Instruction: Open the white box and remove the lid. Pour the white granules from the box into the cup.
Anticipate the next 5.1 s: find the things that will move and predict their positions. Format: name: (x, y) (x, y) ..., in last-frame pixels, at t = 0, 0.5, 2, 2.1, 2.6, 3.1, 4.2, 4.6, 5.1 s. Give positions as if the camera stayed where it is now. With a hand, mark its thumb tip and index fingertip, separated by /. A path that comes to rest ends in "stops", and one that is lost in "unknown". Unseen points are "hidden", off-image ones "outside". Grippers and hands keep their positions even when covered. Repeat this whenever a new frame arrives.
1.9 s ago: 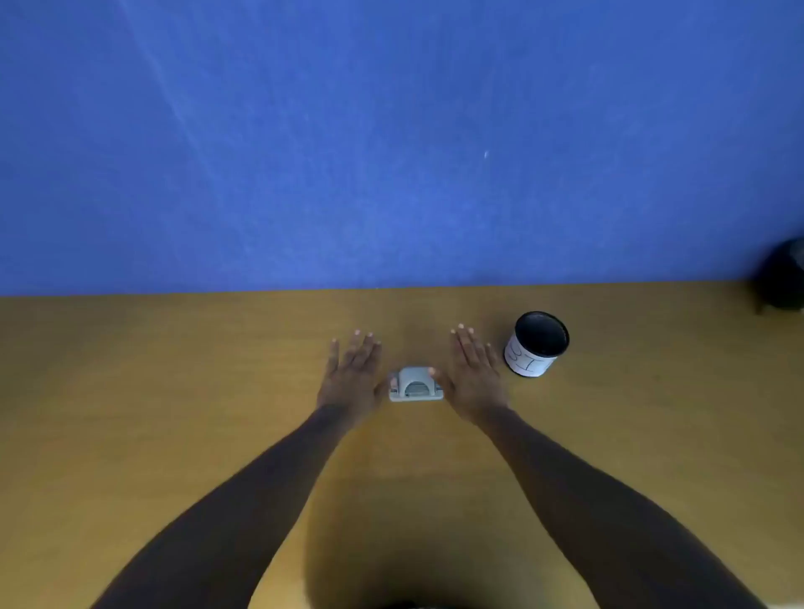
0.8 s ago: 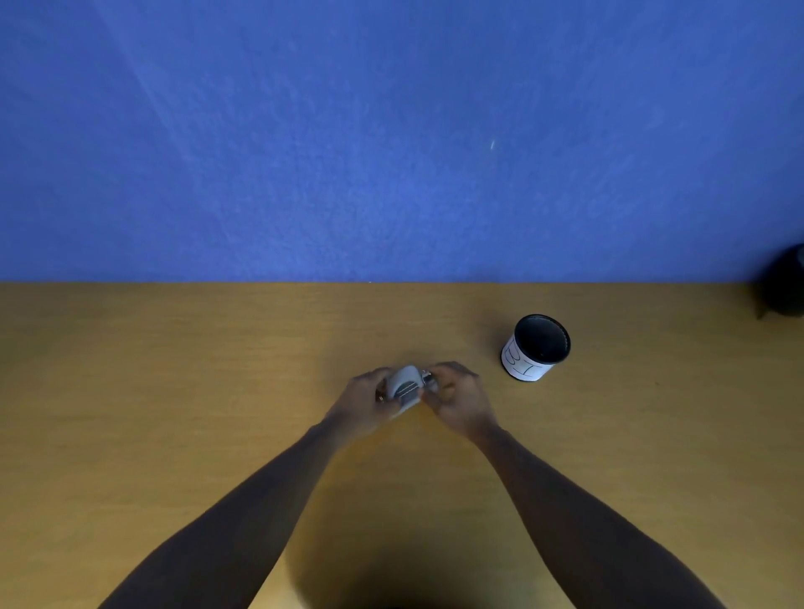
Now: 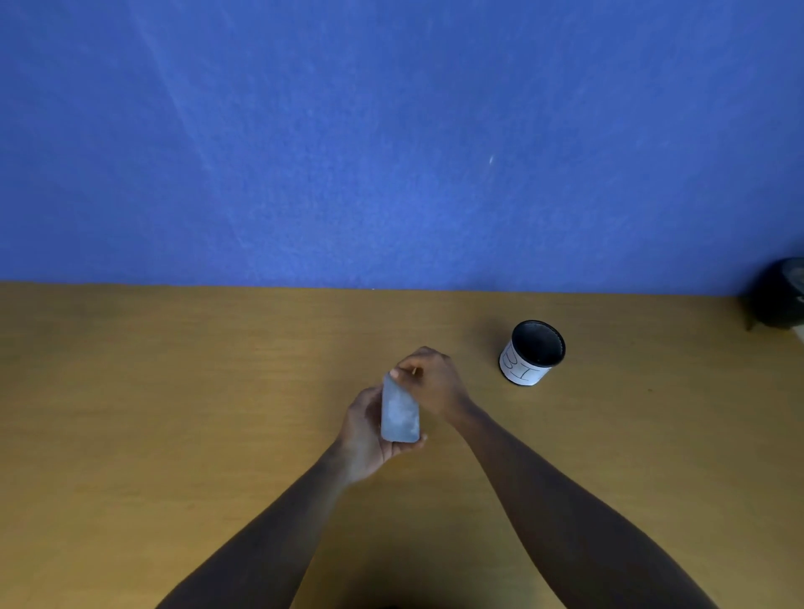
white box-like hole punch: (400, 411) (394, 422) (395, 424) (395, 424) (391, 423) (387, 419) (365, 395) (369, 403) (370, 403)
translucent plastic lid: (401, 411) (394, 422) (394, 425) (394, 425) (389, 425) (385, 420) (432, 392) (449, 395) (453, 401)
left hand: (391, 387)/(417, 398) (376, 385)/(417, 406) (387, 391)/(419, 405) (389, 391)/(420, 404) (386, 392)/(416, 403) (379, 386)/(404, 395) (351, 377)/(377, 385) (355, 382)/(378, 391) (357, 381)/(381, 389)
right hand: (394, 370)/(395, 372) (379, 379)/(383, 382) (384, 378)/(384, 378) (385, 376)/(385, 376) (384, 378)/(384, 380) (383, 376)/(383, 376) (449, 412)/(450, 410) (454, 434)/(454, 430) (485, 412)/(513, 393)

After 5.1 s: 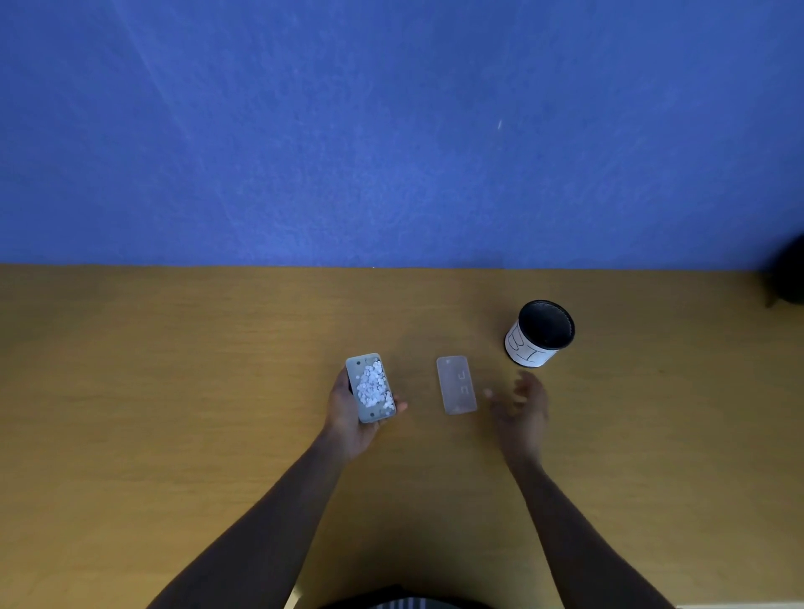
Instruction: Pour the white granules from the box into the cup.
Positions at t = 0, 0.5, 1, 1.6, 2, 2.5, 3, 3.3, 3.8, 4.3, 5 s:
white box-like hole punch: (371, 388) (373, 384) (359, 355) (343, 335) (356, 340) (376, 344) (402, 351) (409, 357) (409, 356) (401, 345) (369, 346)
black cup with white label: (539, 334) (539, 331) (469, 336) (388, 378) (384, 382) (388, 384) (393, 388) (399, 392) (405, 389) (401, 386) (396, 391)
left hand: (357, 366)/(382, 374) (360, 363)/(383, 370) (343, 336)/(366, 338) (313, 313)/(349, 312) (327, 309)/(366, 319) (357, 316)/(376, 316) (397, 342)/(403, 330) (408, 352)/(413, 334) (408, 349)/(414, 330) (387, 336)/(403, 321) (340, 312)/(379, 323)
right hand: (489, 395)/(519, 376) (512, 336)/(560, 321) (448, 349)/(486, 315) (370, 401)/(397, 350) (364, 407)/(389, 351) (362, 407)/(393, 352) (364, 408)/(398, 357) (366, 404)/(392, 357) (373, 405)/(405, 360) (368, 409)/(402, 359) (375, 418)/(402, 366)

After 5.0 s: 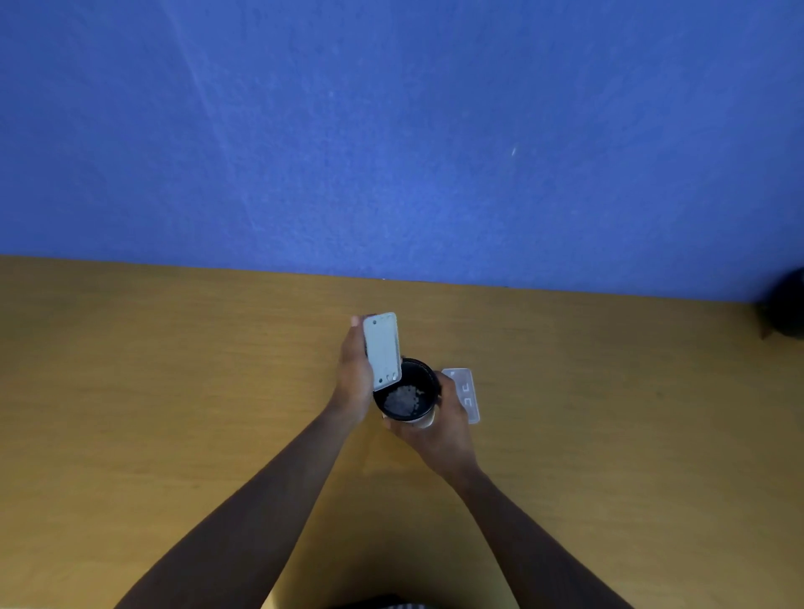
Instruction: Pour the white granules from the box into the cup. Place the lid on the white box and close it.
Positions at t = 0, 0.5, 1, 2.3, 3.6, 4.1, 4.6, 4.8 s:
white box-like hole punch: (382, 350) (440, 370) (437, 361) (382, 359) (391, 380) (396, 389) (388, 389) (391, 385)
translucent plastic lid: (465, 394) (465, 394) (465, 394) (465, 394) (461, 391) (450, 379) (403, 373) (395, 381)
black cup with white label: (407, 394) (427, 409) (428, 398) (518, 359) (527, 360) stops
left hand: (356, 317)/(393, 330) (454, 377)/(449, 352) (442, 358)/(445, 338) (362, 329)/(397, 342) (367, 351)/(402, 362) (372, 362)/(407, 372) stops
right hand: (384, 421)/(414, 370) (394, 412)/(415, 380) (390, 414)/(424, 377) (494, 365)/(538, 345) (449, 410)/(478, 395) (452, 400)/(453, 387) (415, 404)/(406, 357) (393, 410)/(397, 360)

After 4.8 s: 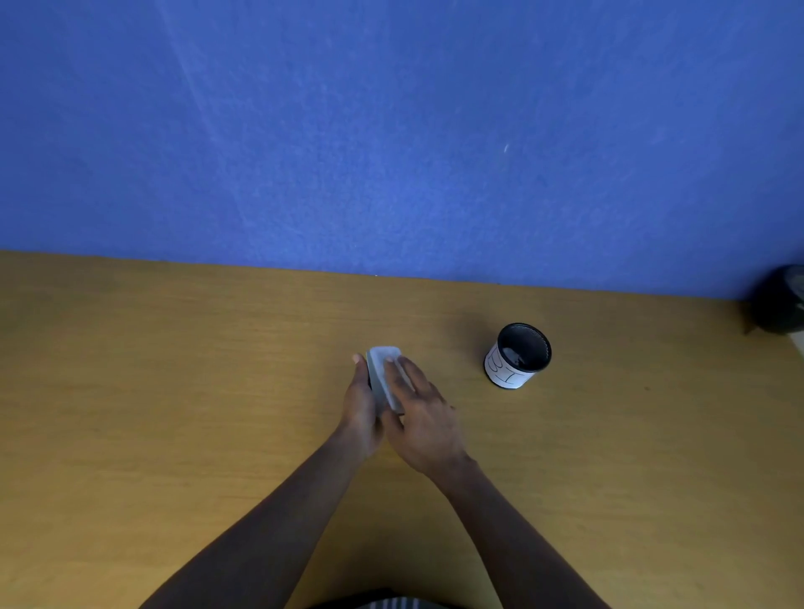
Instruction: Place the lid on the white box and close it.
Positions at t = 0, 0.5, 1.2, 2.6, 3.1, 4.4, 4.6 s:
white box-like hole punch: (383, 380) (385, 375) (388, 365) (406, 390) (410, 381) (405, 415) (403, 422)
translucent plastic lid: (387, 375) (386, 370) (391, 359) hidden hidden hidden hidden
left hand: (359, 355)/(404, 367) (366, 350)/(407, 364) (378, 348)/(405, 364) (384, 366)/(388, 364) (383, 380)/(394, 363) (391, 385)/(401, 382) (406, 382)/(409, 381)
right hand: (385, 405)/(389, 355) (375, 403)/(390, 350) (395, 387)/(400, 362) (438, 373)/(419, 380) (432, 386)/(433, 369) (411, 379)/(409, 381) (402, 381)/(401, 378)

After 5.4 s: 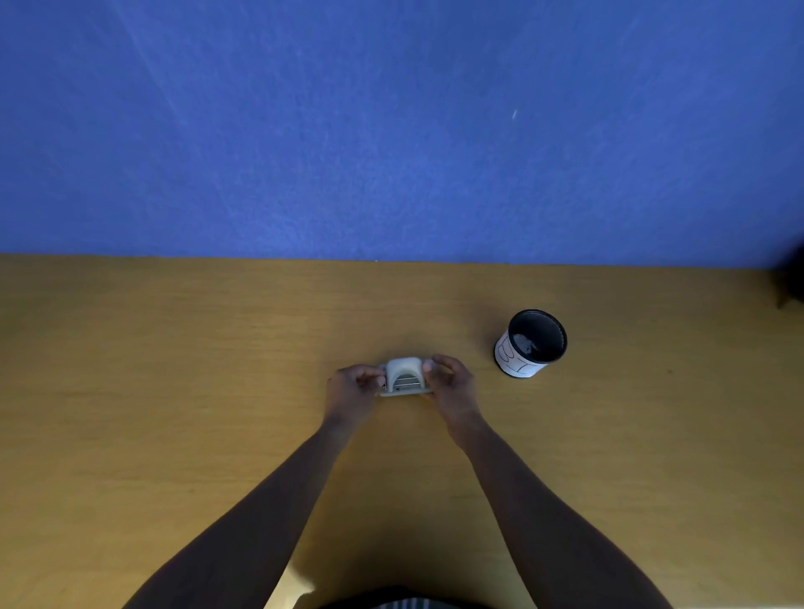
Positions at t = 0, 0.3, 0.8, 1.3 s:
left hand: (379, 380)/(382, 375) (380, 377)/(384, 372) (379, 368)/(371, 366) (381, 390)/(358, 354)
right hand: (422, 362)/(430, 359) (428, 367)/(429, 369) (440, 367)/(443, 375) (435, 380)/(458, 348)

